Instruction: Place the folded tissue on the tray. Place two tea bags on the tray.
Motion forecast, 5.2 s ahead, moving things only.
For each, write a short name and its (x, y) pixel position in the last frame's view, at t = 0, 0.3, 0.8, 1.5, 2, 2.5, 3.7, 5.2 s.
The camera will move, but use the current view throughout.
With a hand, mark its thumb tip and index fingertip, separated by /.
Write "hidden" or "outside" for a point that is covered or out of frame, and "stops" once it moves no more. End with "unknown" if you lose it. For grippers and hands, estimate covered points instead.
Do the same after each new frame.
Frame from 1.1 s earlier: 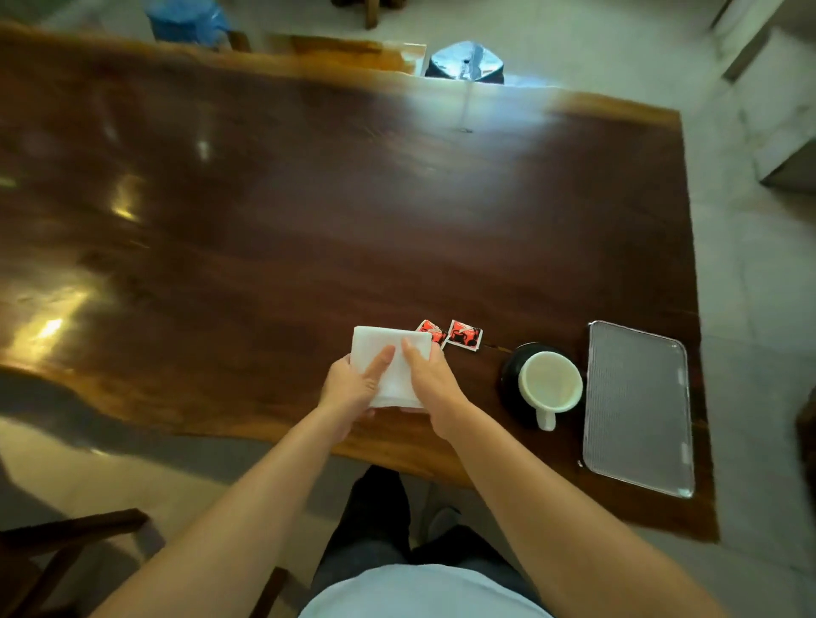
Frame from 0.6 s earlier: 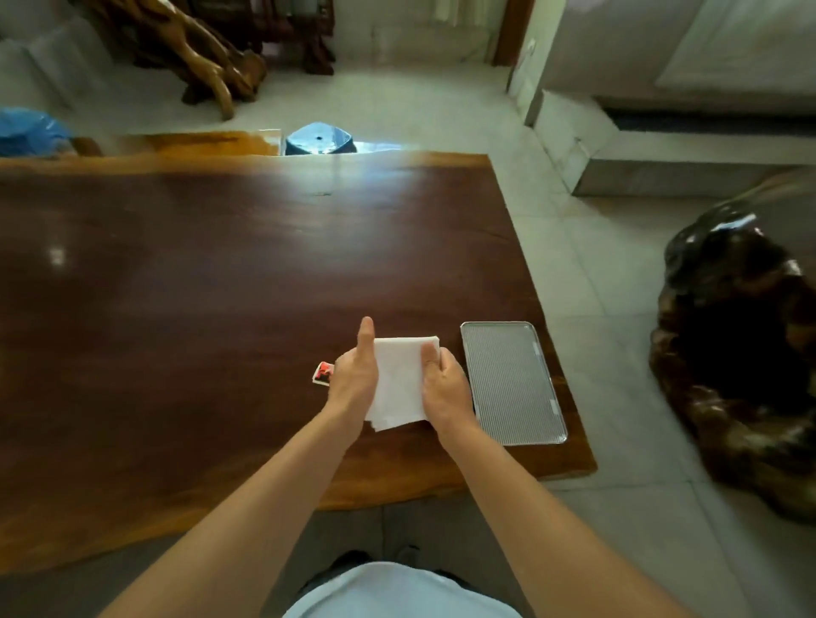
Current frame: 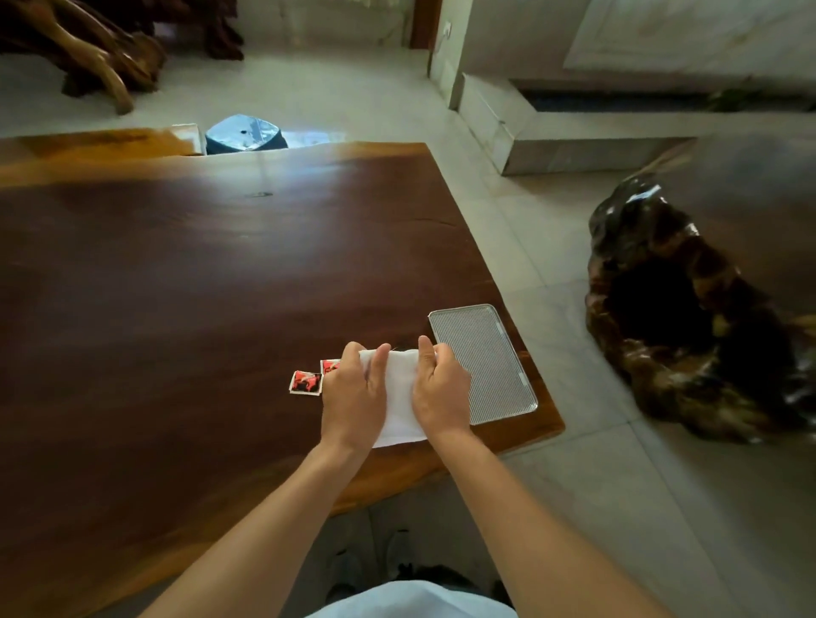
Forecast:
white folded tissue: (399, 396) (383, 394) (440, 381) (488, 342) (481, 335) (474, 339) (469, 327) (470, 327)
left hand: (383, 345)/(377, 368) (344, 333)/(350, 366) (418, 330)/(423, 359) (501, 344)/(493, 332) (466, 326)/(485, 300) (456, 309)/(462, 318) (444, 310)/(439, 305) (311, 378)/(290, 374)
right hand: (423, 338)/(419, 365) (405, 334)/(413, 348) (447, 328)/(453, 344) (517, 308)/(501, 327) (500, 323)/(488, 324) (487, 319)/(486, 322) (490, 303)/(486, 304) (335, 369)/(323, 352)

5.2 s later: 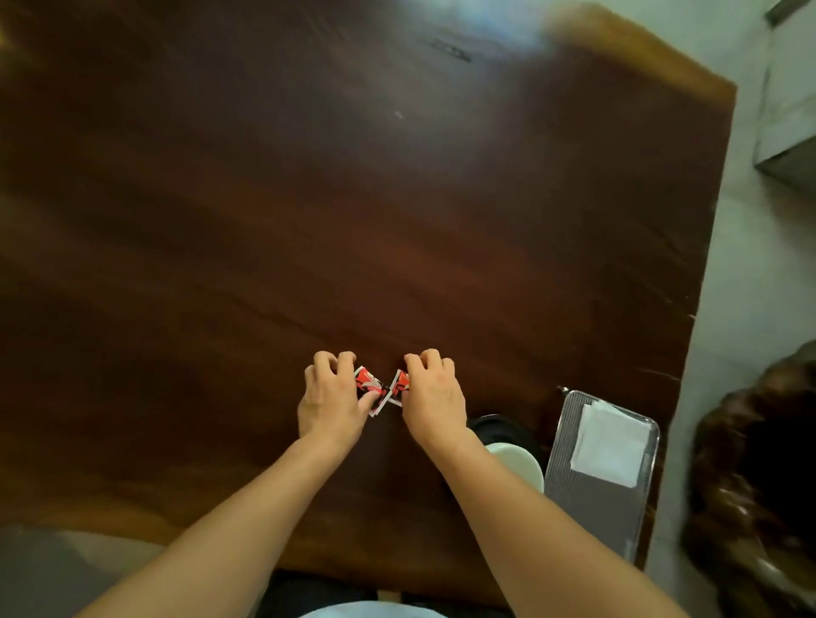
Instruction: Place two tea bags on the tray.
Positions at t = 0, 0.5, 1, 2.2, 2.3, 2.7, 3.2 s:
red and black tea bag: (369, 386) (375, 414) (559, 609) (679, 606) (671, 586) (601, 534) (589, 534)
red and black tea bag: (402, 387) (408, 404) (542, 554) (695, 609) (702, 598) (652, 556) (615, 535)
left hand: (375, 388)/(353, 364) (381, 408)/(376, 400) (553, 593)/(551, 532) (668, 582)/(671, 570) (657, 567)/(666, 559) (590, 547)/(591, 524) (570, 541)/(564, 525)
right hand: (409, 391)/(407, 357) (411, 389)/(411, 387) (528, 537)/(525, 534) (699, 614)/(695, 598) (710, 610)/(705, 592) (654, 570)/(658, 552) (622, 545)/(634, 537)

